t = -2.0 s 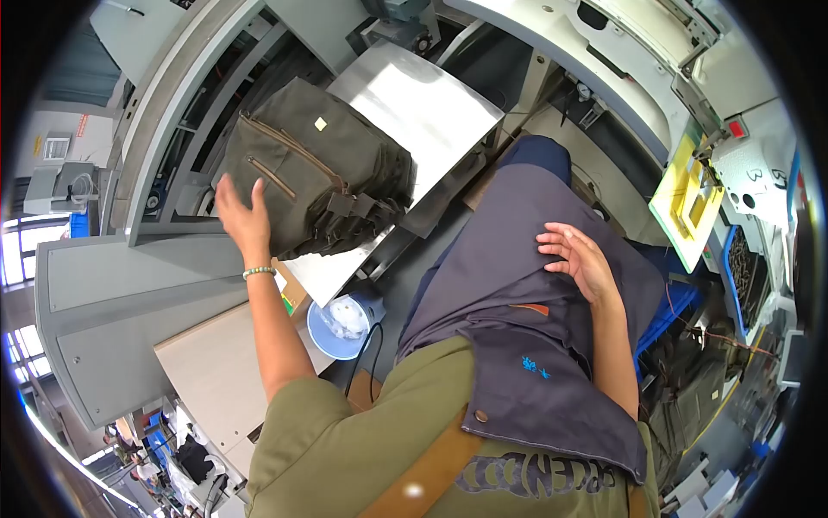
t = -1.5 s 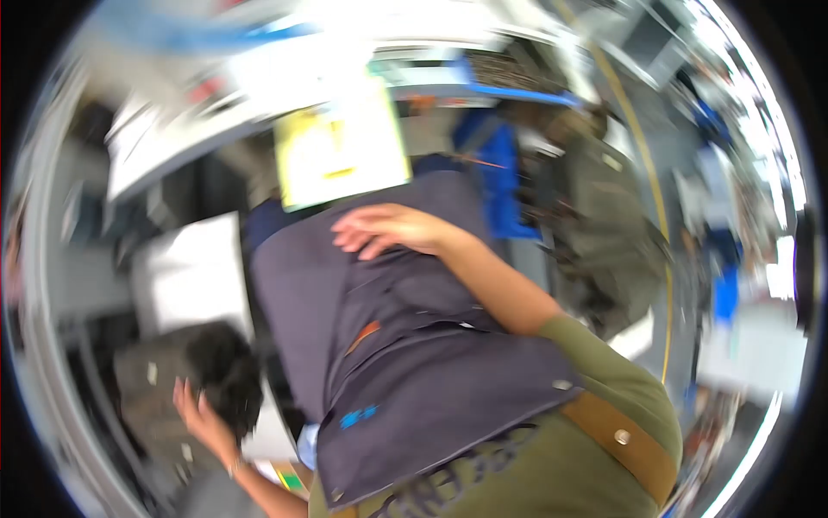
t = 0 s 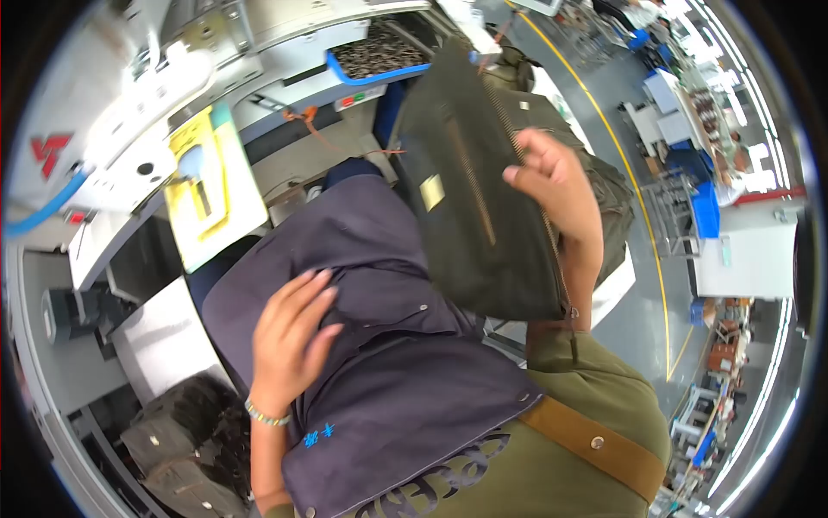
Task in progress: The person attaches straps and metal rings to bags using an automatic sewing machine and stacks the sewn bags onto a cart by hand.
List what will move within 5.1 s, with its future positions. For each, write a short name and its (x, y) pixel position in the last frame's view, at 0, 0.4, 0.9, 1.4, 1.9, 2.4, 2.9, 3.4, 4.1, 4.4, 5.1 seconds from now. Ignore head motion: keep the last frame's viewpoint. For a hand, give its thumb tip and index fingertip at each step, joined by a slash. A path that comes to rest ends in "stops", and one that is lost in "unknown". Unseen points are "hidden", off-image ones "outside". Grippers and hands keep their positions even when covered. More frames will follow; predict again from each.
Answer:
olive green zippered pouch: (479, 194) (388, 311) (362, 305) (358, 279) (344, 301) (385, 335) (382, 329) (240, 340) (281, 376) (276, 347) (285, 351)
left hand: (334, 325)/(331, 291) (344, 308)/(336, 275) (331, 310)/(318, 307) (217, 306)/(207, 314) (231, 252)/(246, 262) (276, 476)/(290, 455) (299, 294)/(312, 279) (182, 337)/(162, 345) (233, 380)/(226, 391) (191, 367)/(215, 379) (212, 355)/(234, 377)
right hand: (505, 173)/(505, 151) (338, 285)/(325, 276) (363, 304)/(337, 302) (408, 235)/(429, 223) (400, 256)/(399, 241) (318, 318)/(321, 277) (249, 293)/(276, 274) (267, 326)/(296, 310) (265, 326)/(272, 336) (401, 336)/(402, 322) (425, 316)/(407, 292)

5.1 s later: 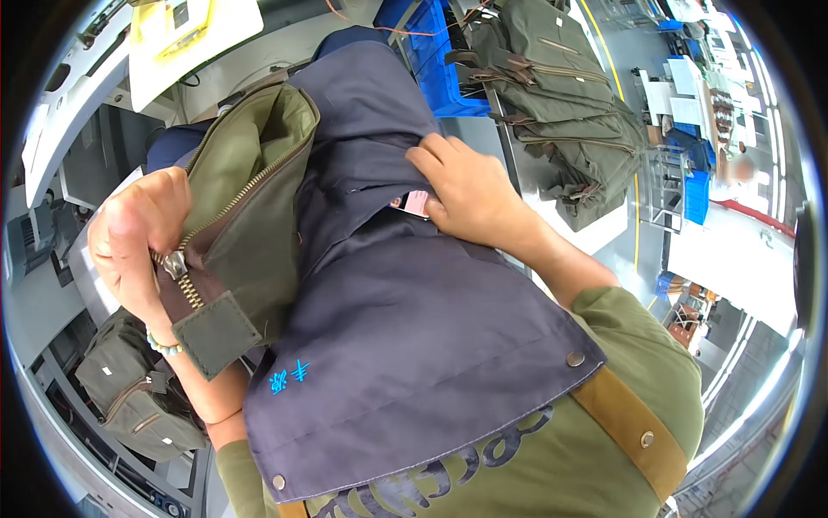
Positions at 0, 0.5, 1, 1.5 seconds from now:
olive green zippered pouch: (243, 220) (255, 215) (243, 226) (220, 227)
left hand: (117, 208)/(158, 255) (127, 198)/(168, 248) (147, 208)/(183, 261) (126, 212)/(171, 258)
right hand: (436, 193)/(418, 158) (460, 193)/(445, 160) (453, 179)/(442, 159) (454, 183)/(438, 157)

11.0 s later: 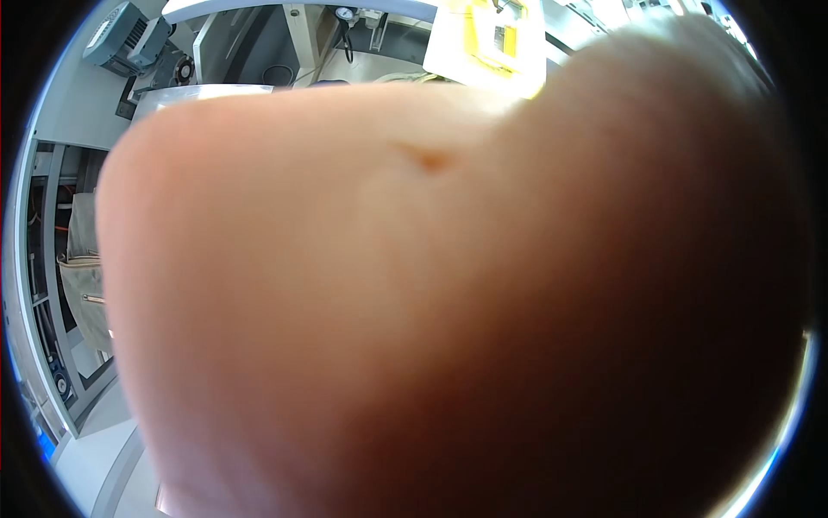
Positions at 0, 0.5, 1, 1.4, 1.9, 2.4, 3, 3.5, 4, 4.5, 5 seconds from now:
olive green zippered pouch: hidden hidden (465, 354) (377, 203) (380, 184) (391, 177) (467, 217) (445, 216) stops
short olive strap with white stripe: hidden hidden hidden hidden hidden hidden (626, 94) (585, 148) (544, 177) (518, 196) (515, 197)
small metal ring: hidden hidden hidden hidden hidden hidden hidden hidden (479, 185) (460, 177) (462, 175)
right hand: (506, 277)/(510, 276) (517, 289)/(519, 289) (525, 291)/(510, 281) (576, 262)/(562, 255) (637, 98)/(642, 96) (644, 112)/(648, 118) (626, 104)/(631, 100) (576, 174)/(573, 175) (530, 184)/(518, 183) (525, 186)/(505, 169) (522, 191)/(501, 171)

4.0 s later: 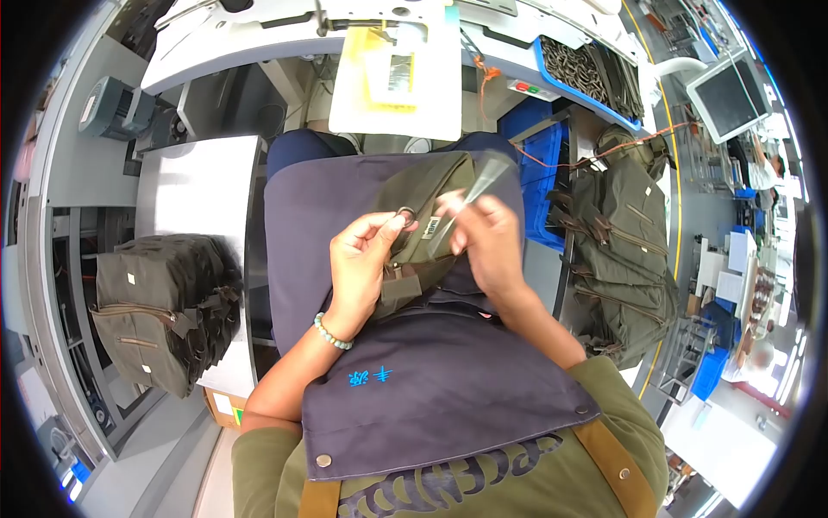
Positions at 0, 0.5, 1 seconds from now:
short olive strap with white stripe: (474, 194) (446, 220) (443, 221)
small metal ring: (406, 216) (389, 210) (388, 210)
left hand: (400, 223)/(406, 215) (377, 212)/(390, 206) (374, 215)/(385, 207)
right hand: (457, 206)/(447, 206) (449, 209)/(431, 195) (448, 214)/(428, 197)

